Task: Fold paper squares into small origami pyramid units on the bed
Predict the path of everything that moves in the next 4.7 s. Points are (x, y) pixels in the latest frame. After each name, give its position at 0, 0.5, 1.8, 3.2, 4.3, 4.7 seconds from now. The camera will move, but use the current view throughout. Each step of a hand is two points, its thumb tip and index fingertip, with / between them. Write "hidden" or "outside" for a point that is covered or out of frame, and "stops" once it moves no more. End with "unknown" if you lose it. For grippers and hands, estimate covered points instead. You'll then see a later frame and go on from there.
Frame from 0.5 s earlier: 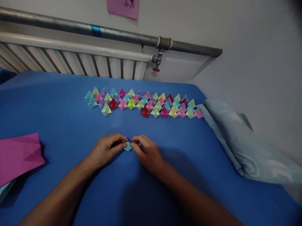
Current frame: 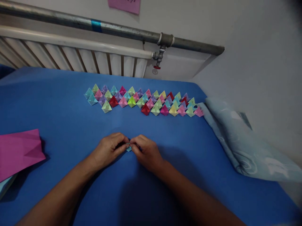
light blue folded origami paper: (129, 148) (128, 149) (128, 144) (132, 151) (133, 157) (133, 150)
left hand: (128, 144)/(128, 146) (127, 146)/(126, 148) (123, 140)/(122, 142) (126, 148)/(126, 150) (132, 149)/(129, 147) (134, 149)/(132, 144)
right hand: (132, 143)/(128, 144) (129, 147)/(128, 146) (136, 145)/(134, 149) (134, 142)/(134, 139) (135, 150)/(133, 151) (137, 147)/(134, 145)

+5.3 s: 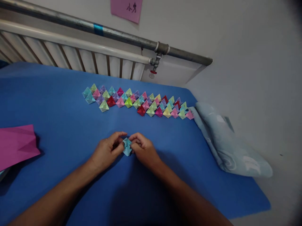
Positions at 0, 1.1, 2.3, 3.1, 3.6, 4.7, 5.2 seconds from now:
light blue folded origami paper: (127, 147) (126, 152) (127, 146) (128, 145) (127, 146) (127, 152) (126, 154)
left hand: (126, 144)/(127, 136) (125, 146)/(125, 148) (125, 142)/(125, 142) (125, 141)/(126, 145) (126, 142)/(127, 142) (129, 144)/(126, 147) (125, 146)/(126, 147)
right hand: (131, 145)/(128, 142) (130, 148)/(127, 147) (133, 149)/(127, 144) (134, 143)/(127, 137) (133, 143)/(126, 138) (132, 144)/(129, 150) (130, 144)/(128, 148)

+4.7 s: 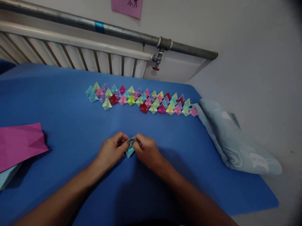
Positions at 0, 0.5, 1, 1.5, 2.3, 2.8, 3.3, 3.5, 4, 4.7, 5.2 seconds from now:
left hand: (132, 141)/(129, 143) (128, 143)/(129, 144) (126, 142)/(126, 139) (126, 142)/(124, 143) (129, 144)/(126, 145) (129, 147)/(126, 145) (129, 148)/(127, 146) (128, 148)/(127, 146) (129, 146)/(127, 148) (128, 146)/(124, 150) (130, 141)/(129, 141)
right hand: (135, 141)/(133, 146) (133, 141)/(131, 145) (133, 142)/(133, 139) (136, 142)/(135, 144) (134, 143)/(135, 144) (134, 146)/(134, 144) (134, 146)/(133, 144) (134, 145)/(132, 144) (133, 145)/(132, 144) (131, 146)/(131, 145) (136, 140)/(137, 144)

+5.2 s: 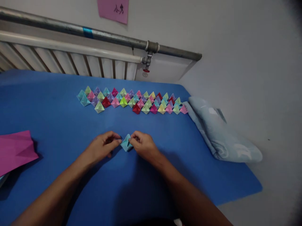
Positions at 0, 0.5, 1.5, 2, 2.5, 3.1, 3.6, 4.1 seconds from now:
light blue folded origami paper: (126, 143) (130, 134) (126, 141) (126, 145) (125, 142) (121, 141) (119, 140) (118, 140)
left hand: (124, 141)/(123, 141) (129, 143)/(123, 135) (125, 141)/(125, 134) (125, 144)/(128, 134) (126, 145)/(128, 135) (123, 140)/(124, 134) (109, 140)/(111, 141) (112, 145)/(118, 145)
right hand: (130, 140)/(131, 143) (134, 131)/(136, 135) (130, 138)/(128, 133) (129, 140)/(126, 142) (129, 141)/(128, 144) (128, 145)/(126, 145) (130, 142)/(123, 141) (128, 143)/(119, 142)

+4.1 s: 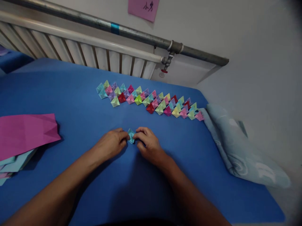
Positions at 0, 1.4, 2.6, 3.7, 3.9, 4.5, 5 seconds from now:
light blue folded origami paper: (131, 136) (133, 138) (133, 138) (134, 141) (135, 140) stops
left hand: (124, 140)/(129, 141) (126, 144)/(132, 141) (127, 143)/(132, 144) (131, 135)/(129, 139) (131, 135)/(129, 138) (127, 132)/(130, 134) (133, 138)/(130, 140)
right hand: (140, 142)/(131, 139) (141, 141)/(133, 139) (140, 141)/(132, 141) (137, 136)/(136, 138) (137, 135)/(137, 136) (146, 143)/(142, 145) (144, 143)/(136, 143)

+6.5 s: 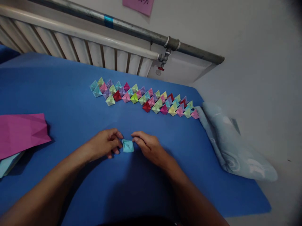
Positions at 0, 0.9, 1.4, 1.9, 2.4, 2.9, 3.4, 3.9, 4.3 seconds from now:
left hand: (121, 143)/(122, 140) (123, 143)/(123, 145) (123, 142)/(123, 145) (124, 142)/(122, 145) (128, 140)/(127, 144) (125, 144)/(126, 145) (127, 146)/(126, 149) (126, 145)/(123, 147) (126, 145)/(124, 146)
right hand: (136, 138)/(130, 136) (131, 143)/(128, 146) (129, 140)/(129, 145) (130, 141)/(130, 145) (132, 141)/(131, 146) (134, 145)/(129, 145) (132, 147)/(128, 145) (133, 143)/(133, 146) (132, 141)/(132, 145)

